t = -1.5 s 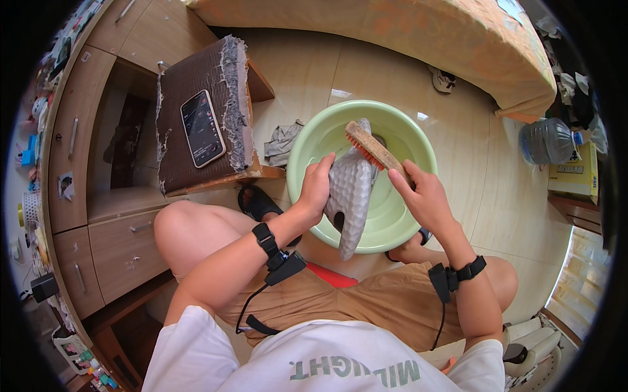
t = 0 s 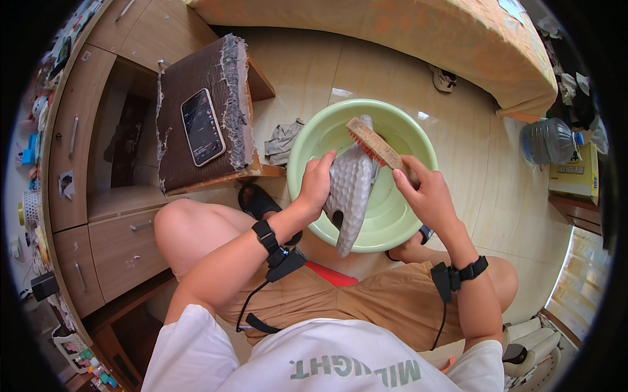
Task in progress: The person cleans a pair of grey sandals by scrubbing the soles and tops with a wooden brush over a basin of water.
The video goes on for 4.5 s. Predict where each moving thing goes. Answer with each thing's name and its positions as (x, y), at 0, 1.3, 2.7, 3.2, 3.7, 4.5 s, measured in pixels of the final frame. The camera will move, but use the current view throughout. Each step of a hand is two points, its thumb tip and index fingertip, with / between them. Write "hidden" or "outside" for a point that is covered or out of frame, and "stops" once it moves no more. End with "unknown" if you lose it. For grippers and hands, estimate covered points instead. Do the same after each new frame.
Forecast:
grey textured sandal: (351, 185) (355, 190) (355, 188) (351, 182) (361, 187) (369, 186)
wooden scrub brush: (375, 146) (385, 143) (381, 151) (372, 160) (382, 150) (393, 140)
left hand: (331, 151)/(335, 175) (336, 153)/(339, 179) (344, 153)/(334, 178) (344, 151)/(333, 176) (356, 166)/(346, 176) (370, 181)/(360, 179)
right hand: (396, 174)/(400, 161) (398, 171)/(406, 164) (395, 175)/(404, 168) (389, 182)/(396, 176) (395, 174)/(405, 171) (401, 167)/(413, 166)

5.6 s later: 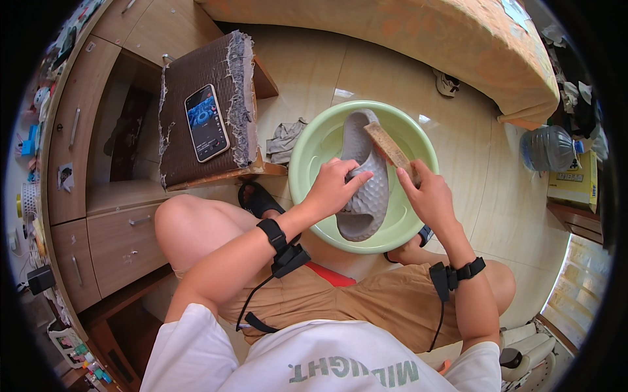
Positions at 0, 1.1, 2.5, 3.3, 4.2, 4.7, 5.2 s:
grey textured sandal: (364, 179) (357, 176) (367, 184) (371, 186) (361, 175) (355, 169) (359, 173)
wooden scrub brush: (389, 148) (378, 157) (387, 152) (390, 148) (380, 156) stops
left hand: (370, 175)/(358, 175) (360, 164)/(346, 169) (370, 179)/(359, 173) (369, 183)/(361, 175) (360, 170)/(355, 165) (353, 161)/(347, 157) (354, 164)/(351, 163)
right hand: (400, 171)/(411, 172) (391, 179)/(404, 187) (396, 174)/(410, 184) (398, 172)/(411, 181) (392, 178)/(404, 184) stops

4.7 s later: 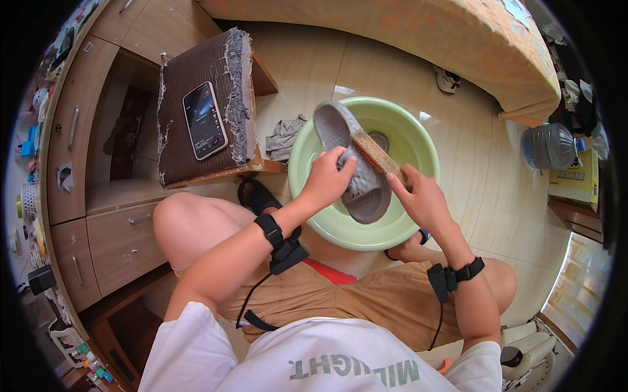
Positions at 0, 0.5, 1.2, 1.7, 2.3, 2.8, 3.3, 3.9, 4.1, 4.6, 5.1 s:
grey textured sandal: (356, 167) (361, 170) (348, 162) (370, 179) (366, 175) (349, 167) (367, 183) (370, 186) (369, 186) (362, 178) (352, 169)
wooden scrub brush: (377, 155) (380, 156) (377, 156) (391, 146) (388, 148) (375, 159) (387, 151) (386, 151) (388, 150) (380, 155) (375, 158)
left hand: (355, 158)/(348, 154) (356, 162)/(352, 160) (342, 150)/(342, 153) (363, 170)/(361, 167) (356, 164)/(355, 164) (343, 155)/(341, 159) (359, 172)/(357, 170) (361, 175)/(359, 173) (361, 174)/(359, 171) (354, 166)/(351, 166) (346, 157)/(343, 161)

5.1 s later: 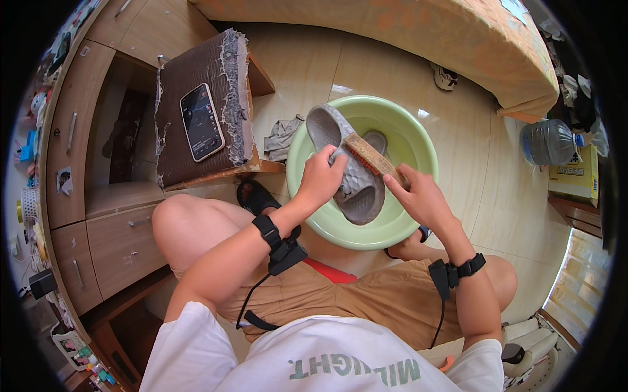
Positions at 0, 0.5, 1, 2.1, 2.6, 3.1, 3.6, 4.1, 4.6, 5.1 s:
grey textured sandal: (349, 168) (367, 186) (364, 184) (362, 177) (364, 182) (347, 166) (368, 186) (349, 174) (361, 177) (363, 189)
wooden scrub brush: (372, 157) (384, 148) (381, 152) (383, 153) (380, 155) (375, 158) (381, 151) (376, 160) (381, 154) (377, 158)
left hand: (343, 156)/(340, 160) (358, 171)/(356, 171) (353, 169)/(352, 172) (357, 166)/(352, 164) (356, 167)/(353, 164) (343, 151)/(337, 152) (360, 170)/(359, 171) (342, 155)/(339, 158) (352, 163)/(348, 161) (356, 173)/(353, 172)

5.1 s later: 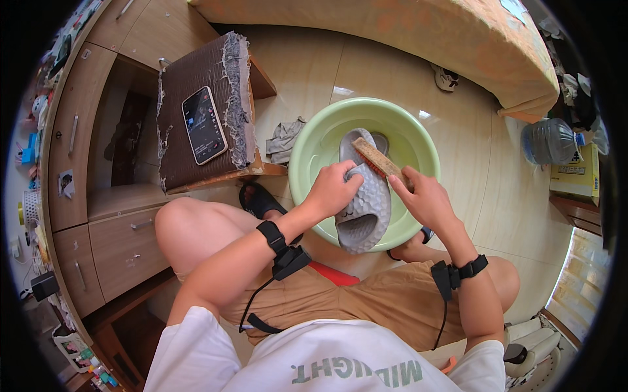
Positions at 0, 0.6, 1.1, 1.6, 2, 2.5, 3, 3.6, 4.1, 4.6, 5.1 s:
grey textured sandal: (365, 191) (359, 181) (355, 179) (354, 180) (351, 176) (363, 181) (369, 187) (364, 187) (363, 185) (360, 179) (355, 176)
left hand: (358, 175)/(355, 174) (351, 165)/(347, 163) (347, 162)/(342, 165) (346, 161)/(342, 165) (343, 159)/(339, 162) (358, 171)/(354, 166) (359, 171)/(358, 170) (355, 171)/(353, 168) (352, 171)/(350, 168) (353, 169)/(349, 163) (354, 173)/(348, 163)

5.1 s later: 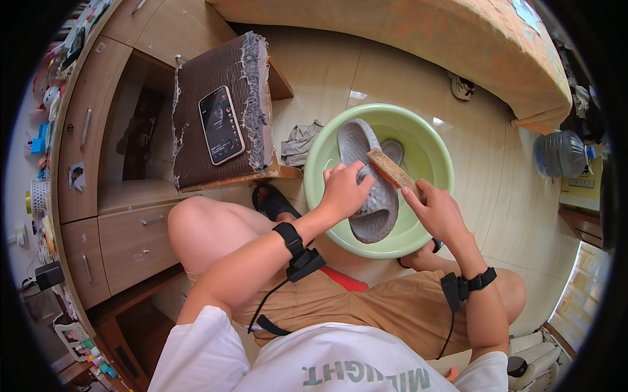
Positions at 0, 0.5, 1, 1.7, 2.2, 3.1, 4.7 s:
grey textured sandal: (371, 183) (377, 188) (374, 183) (382, 194) (379, 191) (377, 188) (382, 195)
left hand: (370, 179)/(364, 169) (375, 183)/(371, 174) (371, 176)/(366, 171) (373, 180)/(369, 175) (372, 177)/(368, 173) (368, 175)/(364, 172) (377, 181)/(374, 180)

